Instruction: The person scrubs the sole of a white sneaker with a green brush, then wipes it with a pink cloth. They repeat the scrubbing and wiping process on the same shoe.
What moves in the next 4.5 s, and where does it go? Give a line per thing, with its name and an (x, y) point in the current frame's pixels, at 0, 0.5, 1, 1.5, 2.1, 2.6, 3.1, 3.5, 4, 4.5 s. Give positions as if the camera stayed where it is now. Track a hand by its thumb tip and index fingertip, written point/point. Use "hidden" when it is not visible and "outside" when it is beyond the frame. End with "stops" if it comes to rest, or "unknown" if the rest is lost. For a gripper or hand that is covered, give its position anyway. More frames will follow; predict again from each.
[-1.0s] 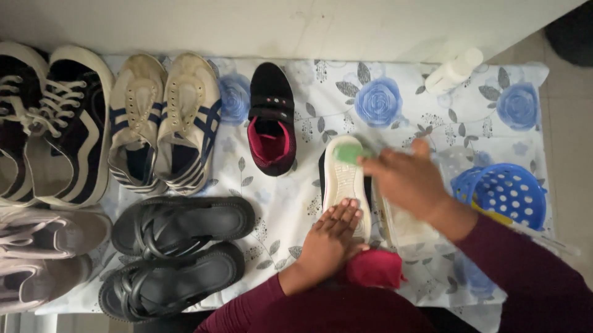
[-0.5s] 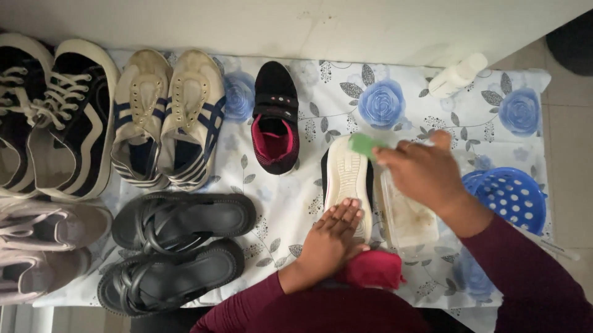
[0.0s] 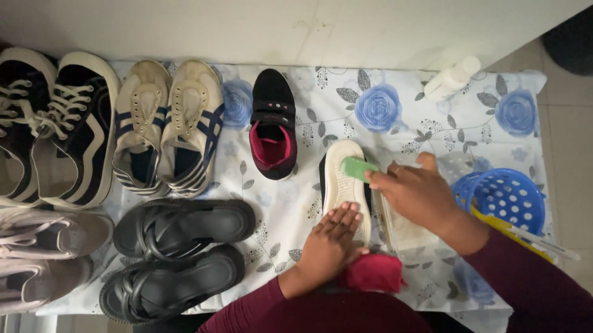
green scrub brush: (359, 169) (350, 169) (364, 149) (360, 164) (350, 182) (358, 161) (353, 170) (353, 173) (359, 169) (344, 178)
right hand: (380, 187)/(374, 174) (392, 188)/(356, 166) (398, 176)/(370, 154) (406, 186)/(365, 169) (385, 200)/(357, 180) (394, 180)/(363, 161) (391, 191)/(359, 174) (386, 194)/(362, 179) (397, 192)/(367, 177) (375, 197)/(353, 183)

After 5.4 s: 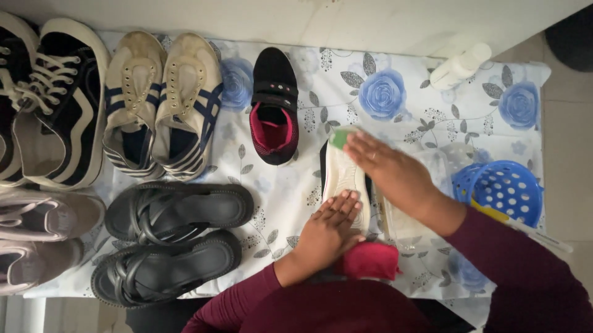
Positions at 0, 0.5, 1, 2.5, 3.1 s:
green scrub brush: (341, 139) (344, 151) (347, 148) (341, 176) (343, 159)
right hand: (379, 160)/(347, 146) (385, 168)/(350, 154) (390, 165)/(354, 151) (380, 189)/(350, 180) (375, 177)/(350, 164)

